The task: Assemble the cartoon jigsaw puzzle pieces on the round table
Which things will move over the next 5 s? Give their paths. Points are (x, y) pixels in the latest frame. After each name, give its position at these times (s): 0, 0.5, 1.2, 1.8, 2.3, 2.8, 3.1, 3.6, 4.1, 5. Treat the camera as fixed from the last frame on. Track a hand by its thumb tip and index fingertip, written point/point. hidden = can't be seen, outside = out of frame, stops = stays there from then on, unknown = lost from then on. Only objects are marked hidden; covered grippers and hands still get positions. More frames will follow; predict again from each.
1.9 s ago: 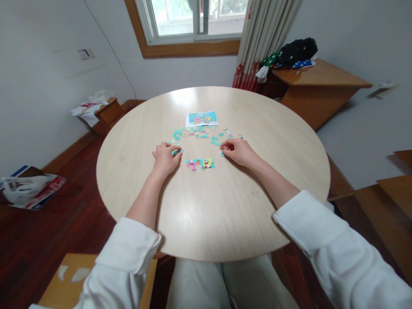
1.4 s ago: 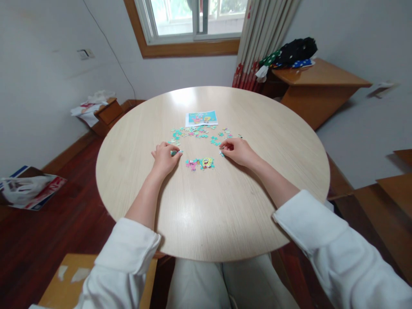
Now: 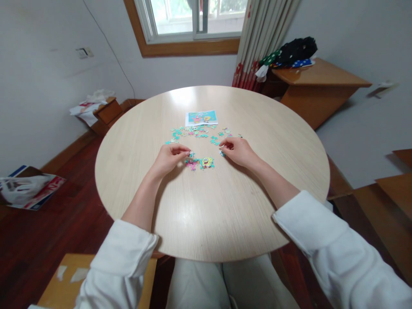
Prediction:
teal and white puzzle piece: (192, 154) (194, 159) (194, 158) (195, 160) (196, 161) stops
left hand: (193, 154)/(189, 154) (195, 157)/(191, 155) (194, 158)/(194, 157) (195, 159)/(193, 160) (196, 161)/(193, 161) (197, 162)/(194, 162) (198, 163)/(194, 163) stops
right hand: (221, 149)/(218, 149) (221, 149)/(217, 149) (222, 148)/(218, 149) (221, 148)/(217, 149) (221, 148)/(217, 150) (217, 150)/(212, 151) (206, 158)/(202, 159) (201, 163)/(199, 165) stops

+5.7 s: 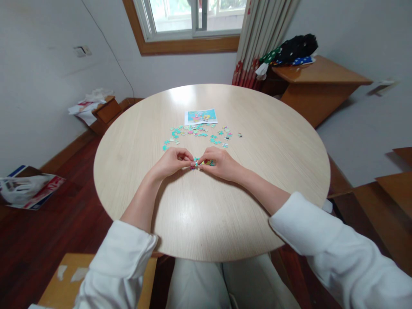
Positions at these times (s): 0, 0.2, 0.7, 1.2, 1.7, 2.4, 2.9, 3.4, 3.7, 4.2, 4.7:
left hand: (199, 165)/(192, 164) (198, 165)/(192, 164) (197, 162)/(193, 162) (192, 162)/(195, 161) (192, 162)/(194, 162) (192, 162)/(194, 162) (192, 162)/(194, 162) (192, 162)/(195, 162) (192, 162)/(194, 163) (191, 160)/(194, 160) (174, 147)/(175, 149)
right hand: (198, 166)/(197, 167) (197, 168)/(196, 167) (197, 164)/(198, 168) (198, 162)/(199, 166) (197, 165)/(199, 169) (197, 167)/(198, 170) (197, 167)/(197, 171) (198, 167)/(198, 171) (198, 164)/(197, 168) (209, 149)/(209, 154) (215, 144)/(216, 150)

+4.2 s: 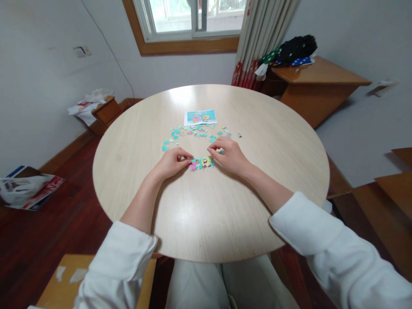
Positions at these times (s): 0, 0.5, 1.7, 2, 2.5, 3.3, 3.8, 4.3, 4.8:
left hand: (191, 161)/(193, 161) (174, 148)/(174, 149) (156, 140)/(152, 143) (157, 140)/(152, 144) (162, 142)/(157, 147) (165, 143)/(163, 148) stops
right hand: (209, 149)/(209, 155) (215, 144)/(215, 150) (216, 143)/(216, 148) (219, 141)/(219, 146) (234, 133)/(233, 137) (223, 147)/(223, 144) stops

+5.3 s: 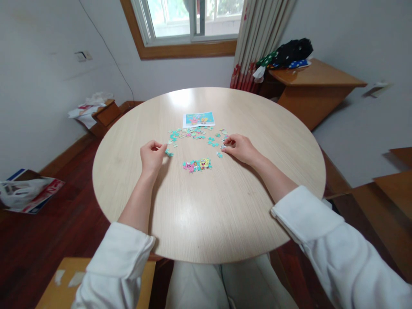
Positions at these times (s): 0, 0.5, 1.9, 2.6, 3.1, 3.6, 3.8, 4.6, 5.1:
light blue and white puzzle piece: (223, 147) (224, 146) (222, 141) (221, 143) (218, 144) (218, 145) (219, 145) (218, 145) (208, 149)
right hand: (221, 150)/(223, 146) (221, 150)/(221, 147) (219, 142)/(218, 139) (218, 144)/(216, 141) (217, 147)/(215, 143) (217, 147)/(215, 143) (217, 146)/(215, 143) (216, 146)/(216, 143) (208, 150)/(205, 148)

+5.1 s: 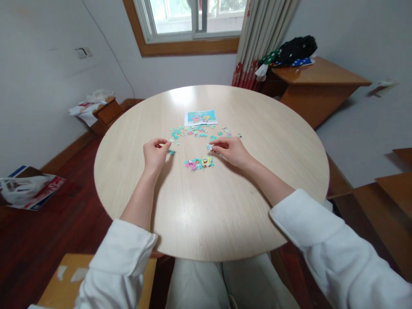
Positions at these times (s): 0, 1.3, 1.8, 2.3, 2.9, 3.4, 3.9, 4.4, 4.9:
light blue and white puzzle piece: (210, 147) (194, 152) (195, 154) (194, 155) stops
left hand: (170, 143)/(169, 145) (190, 153)/(191, 153) (191, 155)/(191, 157) (190, 157)/(191, 159) (190, 158)/(191, 160) (190, 159)/(191, 160) (192, 160)/(192, 161) (187, 153)/(188, 156) (177, 148)/(178, 150)
right hand: (210, 148)/(207, 146) (197, 152)/(191, 150) (197, 154)/(192, 153) (198, 154)/(193, 153) (198, 156)/(193, 155) (199, 156)/(194, 156) (199, 157)/(195, 159) (201, 155)/(194, 159) (229, 134)/(219, 135)

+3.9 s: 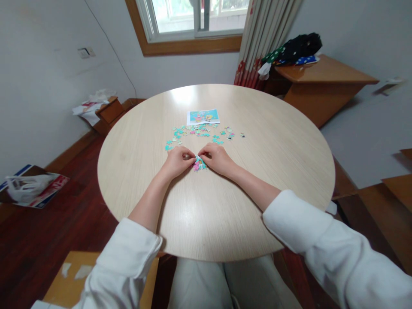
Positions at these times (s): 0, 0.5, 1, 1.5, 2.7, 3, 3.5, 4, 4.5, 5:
teal patterned puzzle piece: hidden hidden (224, 153) (224, 153) (224, 153) (224, 153) (223, 153) (213, 146) (204, 149) (202, 152)
left hand: (195, 160)/(195, 161) (189, 153)/(190, 156) (179, 148)/(180, 150) (172, 145)/(173, 148) (173, 147)/(174, 148) (173, 147)/(175, 147) (174, 146)/(175, 147) (180, 147)/(181, 149) (192, 154)/(193, 154) (194, 161)/(193, 159)
right hand: (202, 156)/(198, 159) (203, 154)/(196, 159) (232, 134)/(222, 135) (234, 139)/(230, 137) (225, 158)/(226, 155) (224, 157)/(225, 155) (222, 157)/(224, 153) (212, 150)/(210, 149) (203, 152)/(200, 148) (201, 154)/(199, 152)

